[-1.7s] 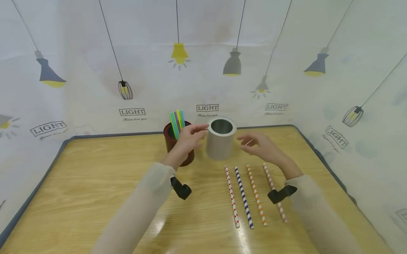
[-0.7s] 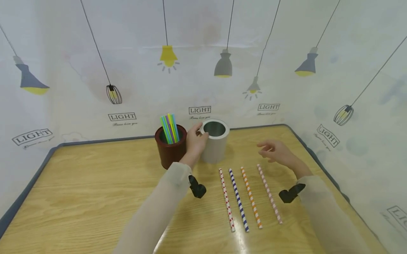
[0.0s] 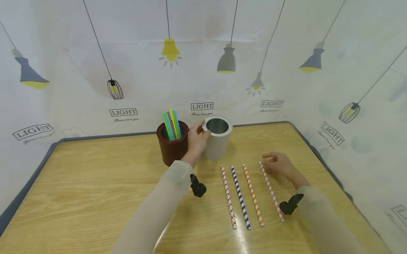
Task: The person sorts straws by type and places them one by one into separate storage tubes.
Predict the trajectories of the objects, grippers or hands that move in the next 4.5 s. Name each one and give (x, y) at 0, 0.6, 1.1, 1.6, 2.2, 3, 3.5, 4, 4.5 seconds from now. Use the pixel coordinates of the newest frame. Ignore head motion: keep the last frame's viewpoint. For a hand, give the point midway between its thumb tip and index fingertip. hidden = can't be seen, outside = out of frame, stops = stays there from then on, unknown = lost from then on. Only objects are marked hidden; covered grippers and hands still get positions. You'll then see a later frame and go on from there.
pink and white striped straw: (272, 191) (273, 191) (273, 190) (268, 180) (258, 160) (228, 111) (220, 105) (219, 124) (216, 127)
right hand: (260, 158) (258, 164) (258, 163) (257, 152) (251, 131) (224, 87) (217, 79) (217, 99) (215, 111)

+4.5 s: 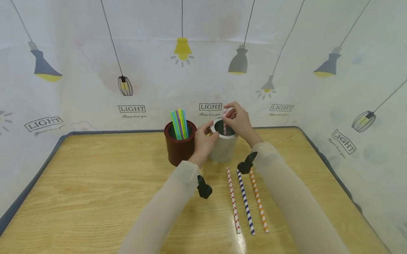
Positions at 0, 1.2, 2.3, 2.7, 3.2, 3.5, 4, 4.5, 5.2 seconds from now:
orange and white striped straw: (258, 199) (258, 199) (258, 199) (258, 199) (259, 199) (259, 201) (261, 200) (264, 187) (258, 147)
right hand: (224, 113) (229, 113) (250, 151) (252, 161) (250, 167) (248, 169) (249, 169) (254, 155) (256, 117)

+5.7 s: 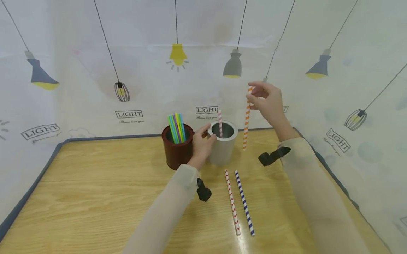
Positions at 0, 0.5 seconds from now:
orange and white striped straw: (247, 119) (237, 104)
right hand: (245, 92) (239, 78)

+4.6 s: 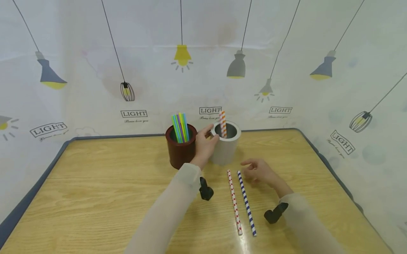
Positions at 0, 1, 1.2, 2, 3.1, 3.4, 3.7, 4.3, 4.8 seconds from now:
blue and white striped straw: (247, 202) (249, 203) (250, 203) (255, 186) (244, 123) (239, 109) (235, 103) (230, 124) (230, 128)
right hand: (241, 166) (238, 173) (239, 173) (243, 154) (238, 97) (235, 82) (235, 78) (230, 100) (228, 112)

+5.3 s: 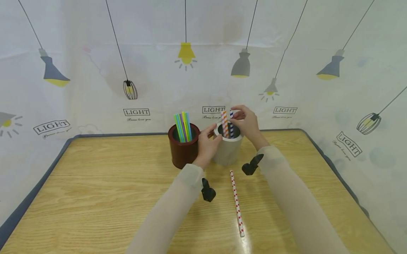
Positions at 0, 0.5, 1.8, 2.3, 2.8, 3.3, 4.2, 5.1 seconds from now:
white straw with red spots: (237, 202) (237, 202) (237, 202) (237, 202) (236, 203) (243, 202) (248, 187) (252, 131)
right hand: (230, 114) (234, 115) (239, 162) (233, 168) (230, 172) (232, 172) (239, 157) (249, 103)

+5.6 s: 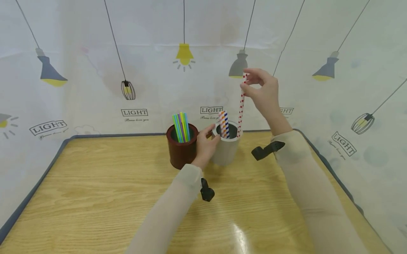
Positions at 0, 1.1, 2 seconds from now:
white straw with red spots: (242, 107) (233, 126) (229, 127)
right hand: (241, 80) (230, 107) (228, 113)

